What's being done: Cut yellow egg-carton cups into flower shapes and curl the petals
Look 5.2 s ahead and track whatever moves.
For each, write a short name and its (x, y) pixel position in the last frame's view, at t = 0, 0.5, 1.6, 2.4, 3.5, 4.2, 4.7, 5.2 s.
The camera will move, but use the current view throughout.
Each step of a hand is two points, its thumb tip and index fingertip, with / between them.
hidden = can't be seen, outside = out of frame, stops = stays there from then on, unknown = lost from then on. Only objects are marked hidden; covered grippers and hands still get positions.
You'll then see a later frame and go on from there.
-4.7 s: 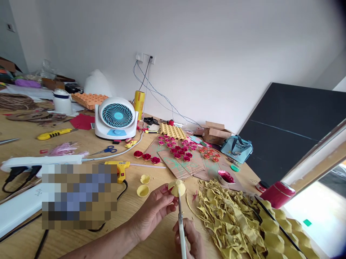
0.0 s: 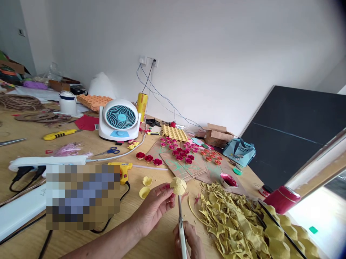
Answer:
white-handled scissors: hidden (183, 221) (183, 220) (182, 220) hidden hidden (200, 212) (207, 209)
yellow egg-carton cup: (178, 186) (181, 191) (181, 191) (181, 191) (180, 193) (173, 184) (178, 194) (185, 209)
left hand: (174, 190)/(171, 189) (176, 196)/(173, 194) (177, 195)/(175, 195) (176, 196)/(175, 195) (184, 205)/(183, 204) (171, 189)/(171, 190) (174, 192)/(175, 195) (180, 203)/(181, 208)

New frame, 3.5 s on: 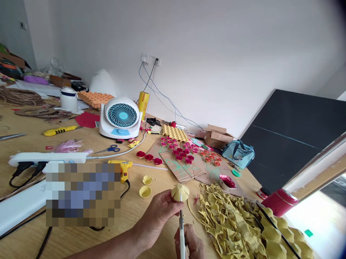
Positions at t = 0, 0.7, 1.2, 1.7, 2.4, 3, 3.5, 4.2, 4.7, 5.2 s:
white-handled scissors: hidden hidden (199, 212) (207, 209) (205, 211) (211, 211) (212, 210) (210, 209) (207, 210) (205, 210)
yellow egg-carton cup: (180, 193) (174, 184) (180, 194) (187, 210) (187, 220) (191, 218) (188, 208) (188, 208) (184, 198) (167, 186)
left hand: (184, 205)/(183, 204) (171, 189)/(172, 190) (175, 192)/(176, 194) (181, 203)/(180, 208) (182, 206)/(183, 218) (186, 222)/(188, 218) (183, 214)/(183, 211) (181, 210)/(183, 207) (178, 200)/(176, 200) (161, 187)/(161, 189)

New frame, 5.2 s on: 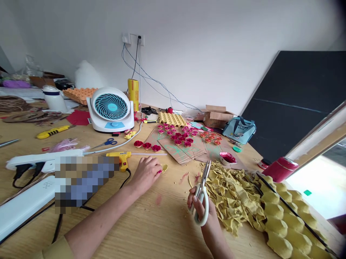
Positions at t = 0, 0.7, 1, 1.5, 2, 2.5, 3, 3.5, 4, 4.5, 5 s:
white-handled scissors: (203, 185) (202, 185) (201, 185) (195, 186) (192, 187) (192, 187) (192, 187) (192, 187) (192, 186) (192, 186) (185, 191)
yellow egg-carton cup: (145, 176) (145, 176) (145, 176) (145, 176) (145, 176) (145, 176) (145, 176) (145, 176) (145, 176) (144, 175) (158, 167)
left hand: (160, 171)/(160, 173) (156, 166)/(156, 168) (151, 172)/(148, 174) (148, 182)/(148, 182) (155, 169)/(168, 166) (158, 174)/(163, 170) (160, 168)/(157, 172) (156, 175)/(164, 168) (155, 168)/(154, 169) (148, 180)/(148, 181) (161, 169)/(160, 169)
right hand: (194, 195)/(190, 193) (194, 195)/(190, 194) (199, 195)/(189, 195) (191, 200)/(184, 196) (189, 201)/(182, 198) (189, 200)/(182, 197) (188, 200)/(182, 199) (188, 200)/(182, 199) (188, 201)/(182, 198) (188, 201)/(182, 198) (183, 205)/(179, 203)

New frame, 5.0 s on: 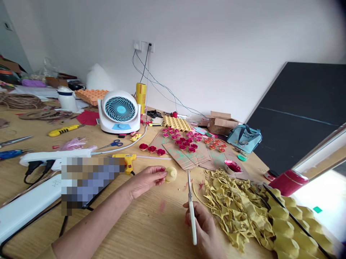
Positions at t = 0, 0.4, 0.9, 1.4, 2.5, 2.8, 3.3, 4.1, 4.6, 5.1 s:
white-handled scissors: (190, 199) (186, 201) (182, 205) (185, 204) (185, 204) (185, 205) (186, 206) stops
yellow egg-carton cup: (171, 174) (173, 169) (176, 171) (181, 177) stops
left hand: (168, 174)/(167, 174) (167, 171)/(166, 172) (170, 174)/(168, 176) (175, 180)/(174, 180) (177, 180)/(177, 181) stops
right hand: (189, 213)/(183, 211) (185, 221)/(180, 217) (181, 224)/(182, 230) (184, 222)/(181, 228) (184, 224)/(181, 227) (184, 223)/(181, 226) stops

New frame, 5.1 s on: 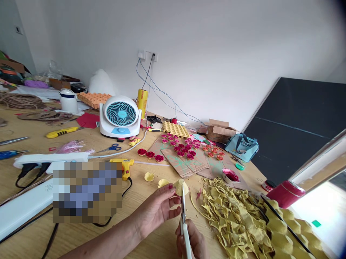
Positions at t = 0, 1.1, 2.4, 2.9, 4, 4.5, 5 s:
yellow egg-carton cup: (181, 187) (182, 188) (175, 182) (176, 179) (176, 182) (175, 183) (176, 186)
left hand: (176, 190)/(174, 189) (191, 201)/(184, 202) (172, 184)/(172, 185) (174, 186)/(171, 187) (178, 190)/(174, 192) (178, 191)/(173, 195) (179, 194)/(177, 196)

